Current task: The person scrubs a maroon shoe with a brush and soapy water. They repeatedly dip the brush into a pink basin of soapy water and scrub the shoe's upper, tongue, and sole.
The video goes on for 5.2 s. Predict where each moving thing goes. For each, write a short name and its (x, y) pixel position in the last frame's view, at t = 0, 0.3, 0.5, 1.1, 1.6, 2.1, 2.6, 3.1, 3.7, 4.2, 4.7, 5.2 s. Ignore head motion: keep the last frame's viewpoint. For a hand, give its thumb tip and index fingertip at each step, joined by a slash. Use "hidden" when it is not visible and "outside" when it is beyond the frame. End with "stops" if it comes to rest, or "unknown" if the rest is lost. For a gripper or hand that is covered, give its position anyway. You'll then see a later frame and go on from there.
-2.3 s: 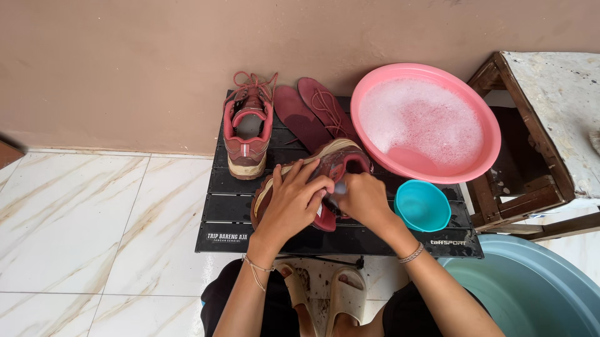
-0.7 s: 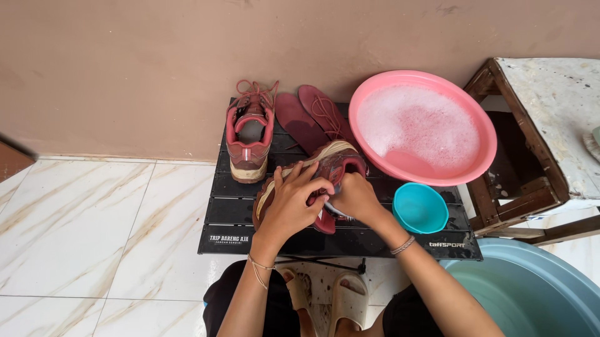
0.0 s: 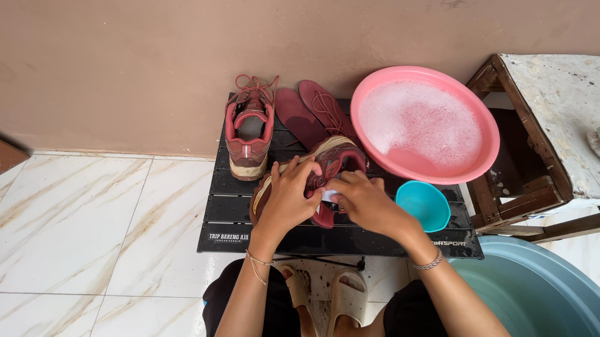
pale blue scrub brush: (331, 196) (338, 188) (342, 189) (335, 193) (339, 179) (339, 183) (341, 199) (348, 175) (346, 208) (343, 196) (342, 183) (344, 198)
left hand: (322, 194)/(320, 177) (321, 194)/(320, 177) (319, 194)/(318, 177) (320, 194)/(319, 175) (317, 191)/(319, 172) (321, 194)/(324, 175) (323, 191)/(324, 174) (322, 189)/(323, 173) (331, 200)/(321, 162) stops
right hand: (335, 200)/(325, 195) (331, 196)/(335, 187) (349, 197)/(345, 186) (331, 186)/(333, 185) (334, 180)/(334, 171) (335, 183)/(335, 178) (334, 186)/(331, 188) (342, 171)/(340, 163) (336, 196)/(342, 203) (333, 191)/(334, 188) (339, 178)/(343, 182) (335, 182)/(334, 186)

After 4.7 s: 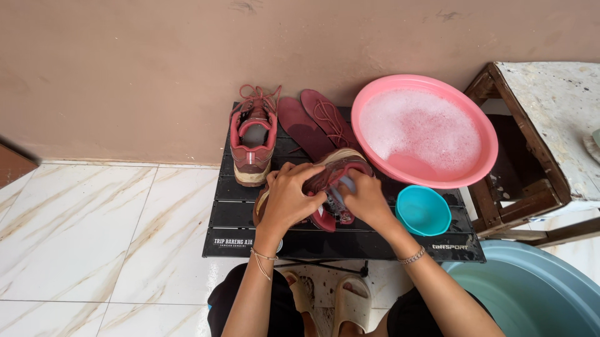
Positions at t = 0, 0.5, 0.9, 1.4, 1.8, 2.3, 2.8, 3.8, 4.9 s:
maroon sneaker without laces: (313, 188) (313, 189) (311, 188) (311, 187) (311, 187) (311, 188) (308, 189) (327, 204) (329, 214)
pale blue scrub brush: (342, 188) (345, 203) (346, 201) (354, 204) (355, 198) (358, 198) (355, 164) (354, 167) (343, 164)
left hand: (323, 196)/(325, 169) (324, 196)/(325, 169) (322, 195)/(324, 168) (318, 192)/(320, 168) (318, 190)/(319, 166) (318, 189)/(319, 165) (306, 175)/(313, 164) (342, 210)/(297, 177) (319, 188)/(313, 190)
right hand: (339, 183)/(343, 187) (335, 187)/(335, 191) (339, 185)/(337, 188) (346, 194)/(342, 198) (350, 197)/(349, 194) (353, 196)/(353, 194) (360, 175)/(361, 172) (346, 177)/(355, 167) (337, 186)/(342, 167)

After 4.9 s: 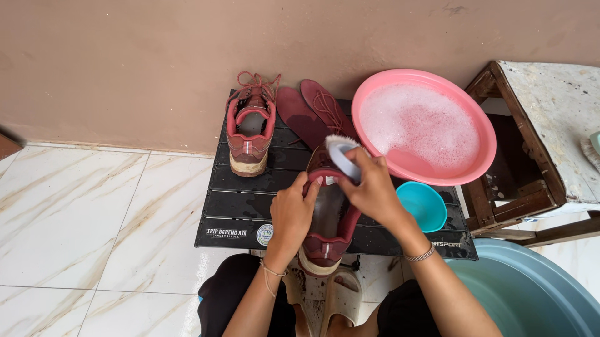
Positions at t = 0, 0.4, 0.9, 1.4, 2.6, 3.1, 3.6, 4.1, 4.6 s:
maroon sneaker without laces: (328, 208) (329, 211) (330, 214) (339, 212) stops
pale blue scrub brush: (344, 157) (352, 150) (336, 175) (349, 168) (344, 169) (335, 192) (354, 170) (338, 167) (387, 150)
left hand: (318, 181)/(312, 183) (325, 168)/(326, 165) (316, 162)/(320, 180) (315, 171)/(323, 174) (312, 163)/(322, 167) (307, 169)/(319, 170) (315, 173)/(321, 173) (316, 168)/(321, 166) (312, 167)/(322, 177)
right hand: (337, 180)/(343, 161) (343, 160)/(353, 153) (332, 158)/(344, 170) (342, 156)/(357, 166) (338, 155)/(351, 165) (323, 176)/(333, 180) (347, 157)/(360, 162) (328, 167)/(345, 167) (370, 157)/(387, 156)

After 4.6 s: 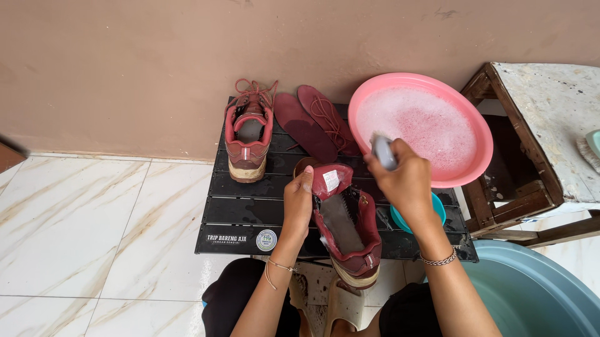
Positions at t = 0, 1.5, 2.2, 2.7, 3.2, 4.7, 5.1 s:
maroon sneaker without laces: (338, 218) (327, 195) (308, 190) stops
pale blue scrub brush: (382, 153) (374, 180) (359, 163) (406, 139) (384, 160) (326, 229) (330, 228)
left hand: (310, 171)/(321, 181) (335, 219)/(345, 178) (309, 206)/(340, 187) (318, 205)/(341, 171) (308, 210)/(338, 170) (309, 207)/(344, 181) (314, 204)/(340, 173)
right hand: (366, 160)/(383, 159) (356, 176)/(369, 168) (352, 174)/(355, 167) (402, 135)/(405, 127) (379, 158)/(384, 153) (311, 227)/(313, 227) (312, 220)/(311, 222)

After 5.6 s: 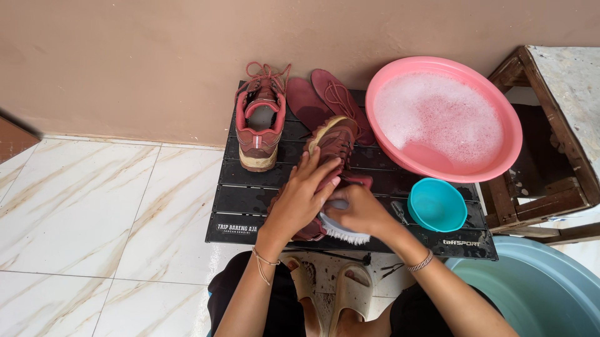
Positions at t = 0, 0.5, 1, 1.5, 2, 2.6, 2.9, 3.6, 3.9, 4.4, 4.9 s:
pale blue scrub brush: (343, 223) (336, 205) (334, 210) (330, 215) (329, 218) (335, 217) (332, 202) (340, 222) (344, 226) (336, 208) (338, 198)
left hand: (337, 182)/(342, 159) (341, 187)/(349, 167) (346, 187)/(354, 167) (344, 187)/(353, 169) (344, 187)/(353, 168) (341, 184)/(350, 164) (343, 185)/(351, 167) (344, 182)/(350, 161) stops
right hand: (324, 212)/(322, 212) (332, 203)/(342, 205) (329, 213)/(328, 209) (334, 210)/(331, 215) (330, 223)/(320, 224) (322, 210)/(330, 212) (323, 208)/(338, 206) (326, 192)/(329, 206) (326, 200)/(323, 201) (334, 201)/(343, 204) (331, 198)/(345, 198)

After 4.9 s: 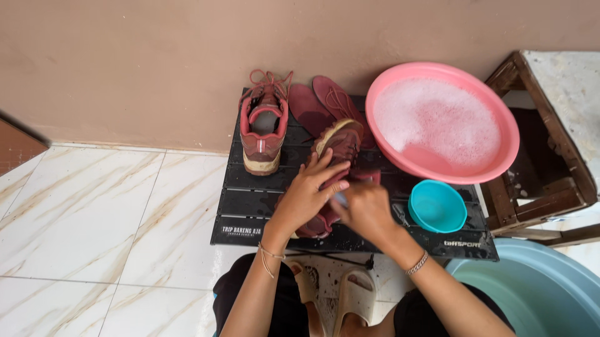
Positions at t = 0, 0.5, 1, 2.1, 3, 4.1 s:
pale blue scrub brush: (339, 199) (332, 207) (339, 204) (345, 222) (350, 191) (336, 202)
right hand: (333, 199)/(346, 199) (320, 214)/(331, 212) (330, 209)/(337, 205) (328, 209)/(332, 209) (343, 194)/(355, 189) (326, 211)/(334, 205)

